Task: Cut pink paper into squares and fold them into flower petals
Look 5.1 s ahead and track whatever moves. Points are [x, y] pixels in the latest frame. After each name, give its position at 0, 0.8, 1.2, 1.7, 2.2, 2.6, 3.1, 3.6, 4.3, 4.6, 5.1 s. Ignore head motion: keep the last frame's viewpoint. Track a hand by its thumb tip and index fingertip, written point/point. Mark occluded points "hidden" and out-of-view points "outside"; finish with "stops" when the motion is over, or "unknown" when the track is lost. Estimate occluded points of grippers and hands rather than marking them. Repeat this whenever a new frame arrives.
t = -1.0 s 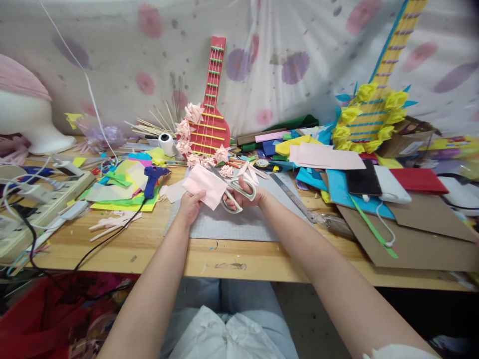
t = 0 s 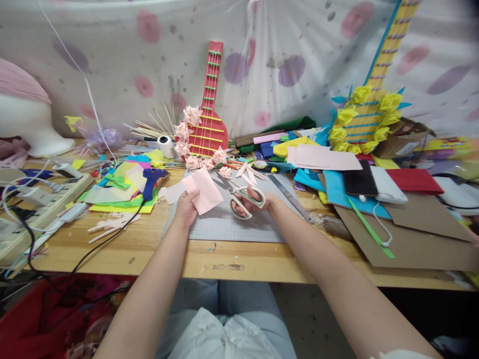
white-handled scissors: [237, 193] [240, 196] [240, 196] [228, 193] [223, 187] [220, 187] [222, 187] [223, 186] [236, 178] [241, 177] [236, 176]
left hand: [201, 190]/[199, 184] [197, 188]/[195, 180] [197, 188]/[194, 180] [201, 189]/[199, 182] [200, 188]/[198, 181] [200, 188]/[198, 181] [202, 188]/[199, 180] [204, 190]/[202, 184] [204, 191]/[201, 184] [210, 194]/[213, 186] [198, 174]/[207, 177]
right hand: [250, 186]/[236, 208] [252, 189]/[240, 213] [252, 189]/[241, 213] [238, 185]/[227, 205] [230, 178]/[220, 200] [228, 179]/[219, 198] [227, 177]/[220, 196] [229, 176]/[221, 195] [238, 171]/[232, 187] [233, 176]/[234, 184] [225, 186]/[228, 182]

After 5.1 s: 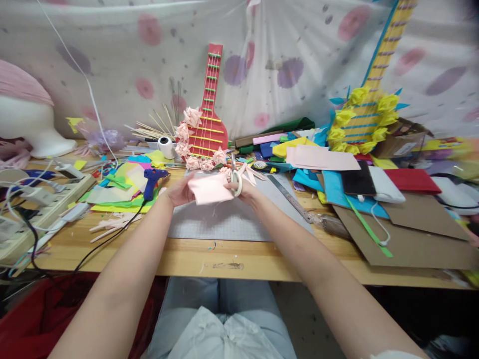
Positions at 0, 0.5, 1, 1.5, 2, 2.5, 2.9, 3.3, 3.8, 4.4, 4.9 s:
pink paper square: [211, 188] [211, 186] [188, 183] [185, 183] [185, 184] [185, 184] [185, 183] [184, 184] [182, 184] [185, 183] [190, 186]
white-handled scissors: [235, 177] [238, 179] [233, 189] [227, 197] [226, 198] [227, 198] [226, 197] [227, 198] [227, 199] [225, 198] [223, 195]
left hand: [198, 175]/[206, 177] [214, 185]/[213, 180] [186, 187]/[186, 179] [183, 188]/[179, 181] [183, 189]/[179, 181] [182, 189]/[179, 181] [182, 189]/[179, 180] [182, 189]/[179, 181] [181, 188]/[177, 179] [186, 189]/[182, 178] [193, 190]/[188, 179]
right hand: [225, 186]/[227, 182] [222, 182]/[231, 181] [237, 182]/[229, 202] [237, 186]/[224, 212] [235, 186]/[224, 214] [236, 185]/[225, 212] [238, 186]/[226, 213] [236, 185]/[223, 213] [236, 186]/[222, 215] [235, 183]/[218, 211] [238, 183]/[217, 208]

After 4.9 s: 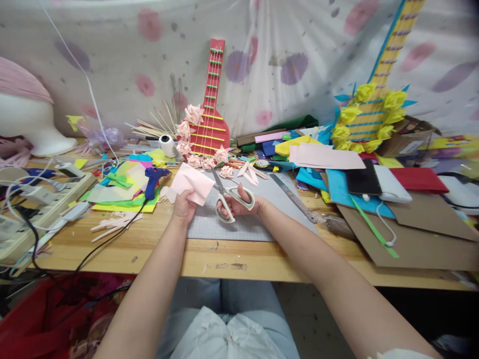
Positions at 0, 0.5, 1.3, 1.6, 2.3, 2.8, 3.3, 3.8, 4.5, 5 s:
pink paper square: [192, 184] [196, 185] [197, 186] [197, 186] [200, 187] [201, 187] [200, 188] [202, 188] [206, 191] [206, 191]
left hand: [195, 189]/[190, 178] [197, 189]/[193, 178] [197, 187]/[194, 178] [197, 188]/[193, 177] [202, 188]/[197, 178] [202, 189]/[197, 178] [201, 189]/[198, 180] [201, 190]/[199, 181] [207, 192]/[205, 182] [207, 192]/[205, 182]
right hand: [241, 182]/[220, 208] [243, 181]/[222, 207] [241, 185]/[232, 207] [241, 187]/[232, 207] [231, 177]/[221, 202] [232, 179]/[223, 202] [226, 174]/[215, 198] [232, 180]/[225, 199] [234, 178]/[225, 202] [230, 177]/[223, 196]

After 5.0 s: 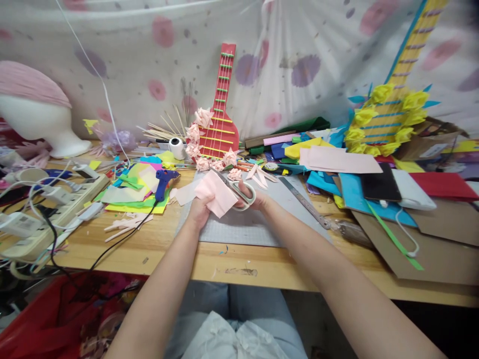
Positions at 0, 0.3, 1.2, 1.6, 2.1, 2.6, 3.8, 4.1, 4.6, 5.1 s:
pink paper square: [216, 193] [221, 198] [224, 197] [224, 195] [226, 191] [226, 193] [214, 201] [213, 203] stops
white-handled scissors: [235, 189] [251, 182] [250, 187] [248, 187] [250, 186] [249, 185] [248, 194] stops
left hand: [217, 194]/[214, 185] [222, 199]/[220, 190] [223, 196]/[223, 194] [224, 194]/[225, 194] [226, 192]/[225, 188] [226, 192]/[226, 194] [214, 199]/[216, 201] stops
right hand: [241, 180]/[233, 199] [243, 184]/[243, 190] [236, 196]/[243, 192] [233, 197]/[241, 192] [237, 195]/[243, 189] [236, 196]/[241, 191] [247, 201]/[250, 206] [249, 201]/[252, 205] stops

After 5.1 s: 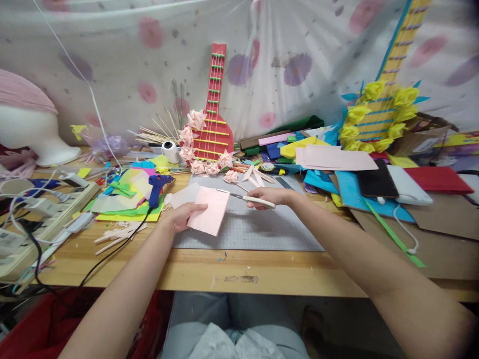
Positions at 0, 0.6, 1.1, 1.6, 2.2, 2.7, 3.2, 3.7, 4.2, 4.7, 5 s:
pink paper square: [210, 210] [210, 211] [215, 213] [216, 214] [215, 214] [207, 204] [203, 195] [240, 190] [272, 180] [269, 181] [267, 182]
white-handled scissors: [247, 198] [248, 200] [247, 198] [245, 199] [246, 199] [255, 196] [260, 205] [276, 206] stops
thin pink paper scrap: hidden hidden hidden hidden hidden hidden [237, 196] [236, 196] [235, 196] [222, 196] hidden
left hand: [209, 207]/[213, 207] [210, 208]/[215, 208] [215, 209]/[219, 209] [214, 210]/[219, 211] [214, 210]/[219, 210] [206, 202]/[211, 203] [201, 193]/[205, 191] [239, 188]/[241, 189] [237, 193]/[233, 191] [222, 191]/[219, 194] [166, 197]/[162, 200]
right hand: [246, 208]/[252, 208] [248, 208]/[250, 211] [247, 206]/[249, 209] [245, 206]/[248, 208] [245, 207]/[253, 208] [253, 206]/[259, 205] [272, 209]/[272, 206] [245, 188]/[242, 187] [275, 183]/[280, 182] [273, 183]/[276, 183] [271, 184]/[275, 184]

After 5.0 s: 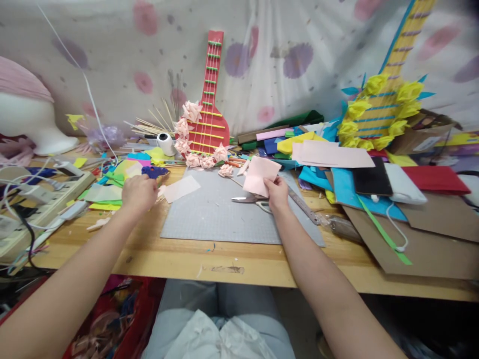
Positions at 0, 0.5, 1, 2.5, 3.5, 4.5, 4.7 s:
pink paper square: [261, 177] [234, 185] [222, 194] [213, 187] [215, 183] [208, 185] [208, 185]
left hand: [159, 189]/[155, 191] [219, 181]/[217, 174] [221, 188]/[223, 187] [188, 176]/[205, 181] [207, 177]/[205, 170] [209, 183]/[208, 178] [210, 185]/[209, 180]
right hand: [265, 179]/[269, 179] [238, 186]/[242, 184] [227, 191]/[232, 189] [223, 185]/[226, 180] [227, 180]/[231, 176] [219, 186]/[222, 184] [218, 186]/[221, 185]

